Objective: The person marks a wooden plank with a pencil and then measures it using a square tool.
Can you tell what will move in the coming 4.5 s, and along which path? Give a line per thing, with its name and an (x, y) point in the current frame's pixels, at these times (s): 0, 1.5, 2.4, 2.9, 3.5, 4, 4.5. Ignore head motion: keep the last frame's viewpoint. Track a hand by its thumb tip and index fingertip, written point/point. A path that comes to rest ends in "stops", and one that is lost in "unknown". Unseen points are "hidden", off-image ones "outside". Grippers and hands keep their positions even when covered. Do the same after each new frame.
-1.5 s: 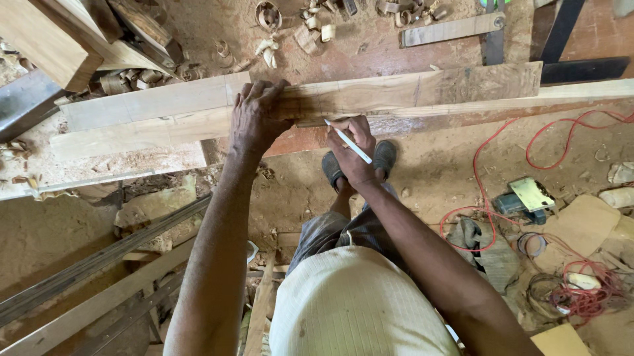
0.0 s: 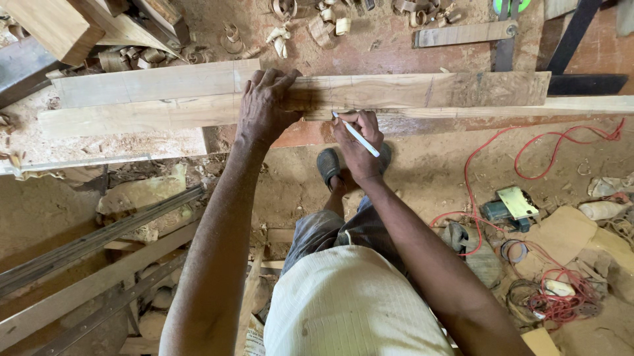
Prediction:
white pencil: (358, 135) (360, 134) (480, 271) (484, 241) (528, 80) (530, 28) (478, 6)
short rectangular wooden plank: (401, 91) (402, 89) (414, 88) (410, 85) (386, 71) (389, 40) (357, 22)
left hand: (303, 116)/(296, 73) (302, 116)/(296, 72) (310, 114)/(306, 68) (307, 111)/(303, 68) (303, 84)/(303, 41) (306, 70)/(291, 9) (279, 56)/(266, 12)
right hand: (337, 123)/(341, 117) (339, 121)/(342, 117) (463, 256)/(465, 260) (473, 221)/(471, 214) (481, 106)/(522, 46) (493, 60)/(506, 2) (450, 35)/outside

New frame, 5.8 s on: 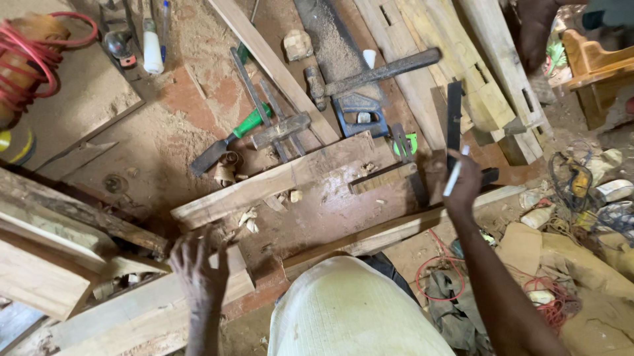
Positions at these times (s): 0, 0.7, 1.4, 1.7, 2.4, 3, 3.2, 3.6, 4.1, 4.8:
white pencil: (456, 172) (460, 159) (487, 156) (538, 189) (550, 253) (536, 246) (532, 244) (518, 240) (529, 240) (528, 241)
long pointed wooden plank: (406, 227) (406, 227) (406, 227) (411, 222) (410, 215) (407, 218) (411, 226) (409, 227) (398, 219) (394, 213)
black try square: (454, 138) (448, 123) (479, 91) (485, 163) (537, 194) (522, 186) (517, 183) (504, 174) (507, 180) (509, 183)
left hand: (223, 240)/(207, 224) (315, 345)/(307, 339) (361, 326)/(336, 322) (361, 262)/(331, 242) (351, 251)/(322, 231) (341, 251)/(318, 235) (334, 259)/(318, 237) (417, 279)/(398, 253) (372, 239)/(355, 217) (373, 236)/(350, 211)
right hand: (441, 161)/(450, 152) (440, 157)/(457, 152) (461, 150)/(470, 141) (506, 178)/(509, 162) (519, 242)/(523, 225) (505, 239)/(506, 218) (501, 238)/(501, 216) (486, 234)/(486, 215) (493, 231)/(493, 218) (493, 235)/(491, 218)

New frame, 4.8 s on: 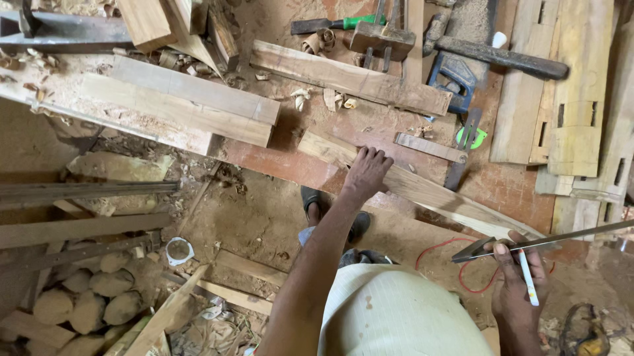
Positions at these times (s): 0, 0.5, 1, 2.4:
white pencil: (527, 276) (520, 279) (521, 291) (358, 289)
long pointed wooden plank: (420, 190) (424, 194) (431, 207) (434, 217)
black try square: (545, 240) (546, 243) (556, 275) (368, 227)
left hand: (387, 195)/(388, 160) (385, 195)/(391, 164) (388, 201)/(396, 170) (375, 192)/(381, 166)
right hand: (498, 250)/(508, 237) (493, 252)/(504, 237) (494, 267)/(511, 264) (352, 269)/(352, 264)

